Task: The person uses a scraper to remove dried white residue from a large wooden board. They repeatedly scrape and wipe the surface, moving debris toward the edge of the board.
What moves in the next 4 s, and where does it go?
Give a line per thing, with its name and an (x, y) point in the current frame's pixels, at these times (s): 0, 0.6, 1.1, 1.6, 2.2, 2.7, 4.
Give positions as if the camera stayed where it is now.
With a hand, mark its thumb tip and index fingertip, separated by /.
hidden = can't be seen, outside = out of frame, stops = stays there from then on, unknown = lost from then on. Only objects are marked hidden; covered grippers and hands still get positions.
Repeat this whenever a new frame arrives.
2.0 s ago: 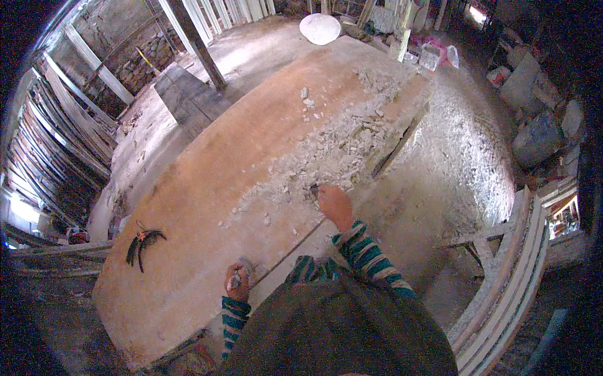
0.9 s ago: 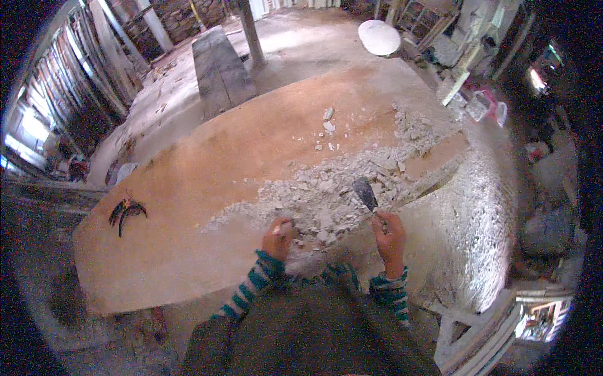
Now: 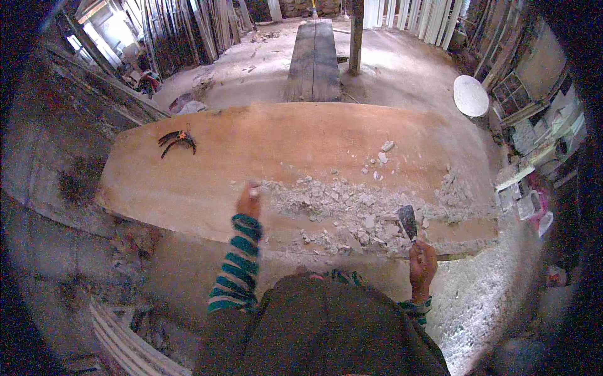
metal scraper: (411, 230) (421, 238) (426, 252) (359, 243) (399, 226) (395, 225) (487, 243)
small dusty brush with red handle: (254, 192) (369, 186) (326, 195) (343, 177) (371, 221) (332, 221) (380, 194)
left hand: (263, 193)/(261, 186) (376, 192)/(375, 186) (322, 197)/(320, 191) (344, 179)/(346, 174) (376, 221)/(373, 218) (341, 222)/(337, 221) (385, 195)/(384, 188)
right hand: (414, 249)/(418, 243) (423, 261)/(428, 256) (424, 273)/(430, 266) (369, 259)/(368, 249) (412, 230)/(410, 228) (404, 244)/(404, 235) (490, 257)/(492, 251)

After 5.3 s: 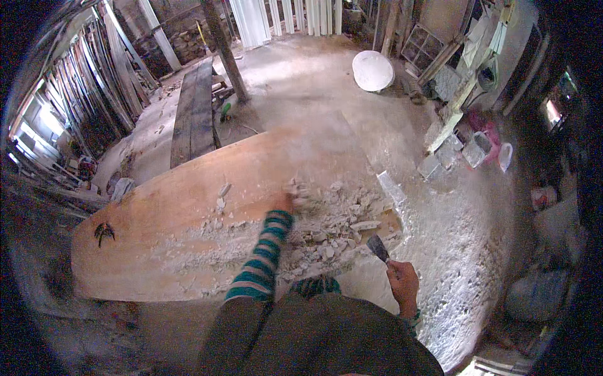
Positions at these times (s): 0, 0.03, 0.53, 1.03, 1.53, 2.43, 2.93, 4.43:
metal scraper: (382, 253) (385, 253) (405, 266) (401, 260) (410, 269) (402, 267) (387, 263) (386, 223)
small dusty brush with red handle: (289, 196) (302, 188) (345, 176) (336, 170) (346, 170) (324, 190) (360, 185) (210, 292)
left hand: (290, 198)/(286, 189) (302, 196)/(297, 187) (349, 176)/(347, 171) (340, 172)/(336, 169) (350, 176)/(343, 172) (330, 191)/(327, 184) (365, 184)/(358, 179) (213, 294)/(211, 289)
right hand: (390, 273)/(393, 265) (390, 273)/(393, 264) (409, 285)/(413, 278) (405, 279)/(409, 272) (412, 287)/(416, 280) (405, 284)/(409, 276) (393, 281)/(397, 273) (394, 226)/(397, 223)

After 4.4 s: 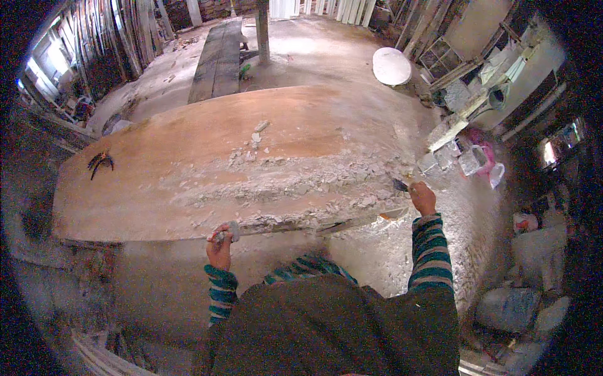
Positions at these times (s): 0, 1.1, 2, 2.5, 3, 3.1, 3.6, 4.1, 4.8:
metal scraper: (402, 187) (417, 190) (434, 183) (466, 105) (384, 66) (371, 62) (358, 133) (305, 195) (288, 198)
small dusty brush with red handle: (226, 233) (301, 243) (292, 258) (291, 256) (275, 281) (272, 285) (161, 245) (235, 213) (216, 216)
orange plaster-stained bucket: (391, 214) (391, 214) (413, 223) (443, 134) (359, 96) (354, 96) (360, 96) stops
left hand: (230, 235)/(227, 229) (301, 242)/(296, 236) (296, 256)/(289, 252) (293, 252)/(287, 250) (276, 281)/(271, 285) (273, 282)/(266, 285) (165, 243)/(156, 240) (232, 215)/(230, 207) (212, 222)/(209, 213)
right hand: (410, 190)/(411, 188) (420, 200)/(419, 199) (427, 195)/(427, 195) (460, 113)/(467, 108) (376, 83)/(381, 77) (365, 82)/(370, 75) (360, 158)/(367, 141) (304, 220)/(309, 205) (290, 222)/(292, 209)

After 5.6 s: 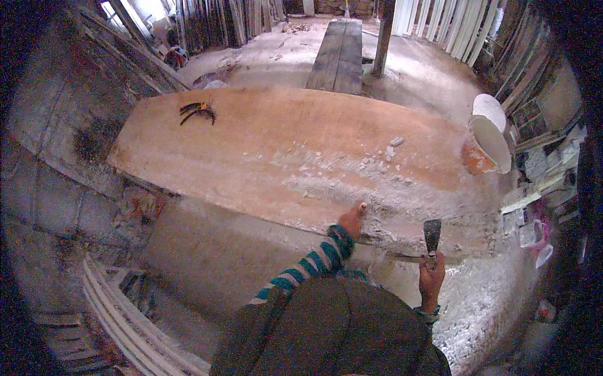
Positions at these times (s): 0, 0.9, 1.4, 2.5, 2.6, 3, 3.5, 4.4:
metal scraper: (432, 242) (441, 248) (384, 225) (321, 216) (308, 210) (283, 210) (284, 183) (295, 190)
small dusty brush with red handle: (363, 207) (387, 188) (343, 184) (256, 150) (243, 152) (301, 170) (194, 178) (216, 189)
left hand: (361, 211)/(361, 203) (387, 193)/(389, 186) (338, 186)/(340, 177) (256, 151)/(259, 151) (244, 154)/(245, 156) (301, 174)/(305, 166) (196, 176)/(195, 175) (217, 189)/(217, 185)
right hand: (424, 259)/(432, 252) (431, 269)/(440, 259) (383, 249)/(393, 239) (309, 238)/(322, 232) (300, 233)/(313, 226) (278, 221)/(285, 211) (282, 196)/(286, 192) (298, 202)/(302, 201)

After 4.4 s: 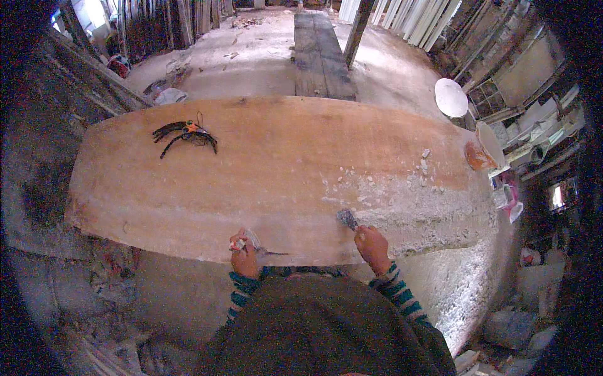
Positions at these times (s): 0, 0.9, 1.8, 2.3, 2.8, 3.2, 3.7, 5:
metal scraper: (350, 222) (355, 222) (352, 216) (344, 210) (348, 208) (355, 206) (340, 203) (296, 202)
small dusty brush with red handle: (245, 242) (245, 242) (246, 242) (244, 244) (239, 235) stops
left hand: (248, 241)/(244, 235) (246, 238)/(246, 234) (248, 241)/(245, 239) (248, 240)/(245, 236) (244, 234)/(243, 227) (245, 234)/(240, 226) (241, 237)/(233, 229) (244, 233)/(237, 225)
right hand: (357, 234)/(360, 232) (364, 232)/(368, 230) (359, 225)/(363, 223) (351, 224)/(357, 222) (361, 216)/(365, 213) (369, 214)/(371, 209) (355, 207)/(357, 203) (310, 210)/(310, 203)

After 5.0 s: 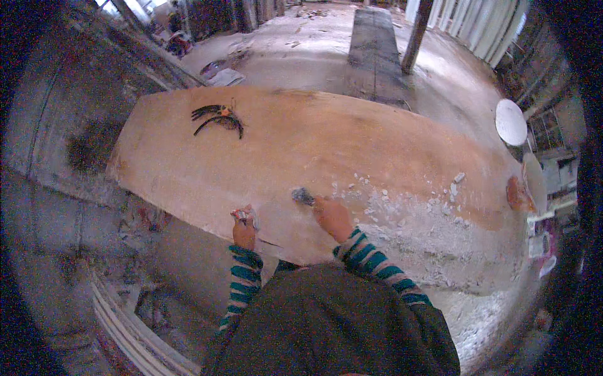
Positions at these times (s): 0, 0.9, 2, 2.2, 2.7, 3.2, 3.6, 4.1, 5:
metal scraper: (305, 198) (295, 196) (269, 203) (331, 227) (367, 242) (374, 235) (375, 254) (391, 260) (405, 262)
small dusty brush with red handle: (246, 216) (240, 184) (239, 187) (298, 196) (233, 176) (337, 227) (254, 158) (315, 153) (314, 122)
left hand: (251, 216)/(247, 207) (246, 189)/(245, 183) (244, 192)/(247, 180) (289, 201)/(294, 190) (235, 181)/(237, 173) (325, 235)/(334, 227) (256, 163)/(258, 156) (333, 166)/(337, 165) (320, 128)/(320, 122)
right hand: (317, 210)/(319, 203) (297, 212)/(303, 210) (273, 217)/(281, 215) (330, 244)/(338, 243) (365, 258)/(369, 258) (372, 254)/(377, 255) (372, 272)/(377, 272) (388, 290)/(394, 289) (400, 282)/(407, 281)

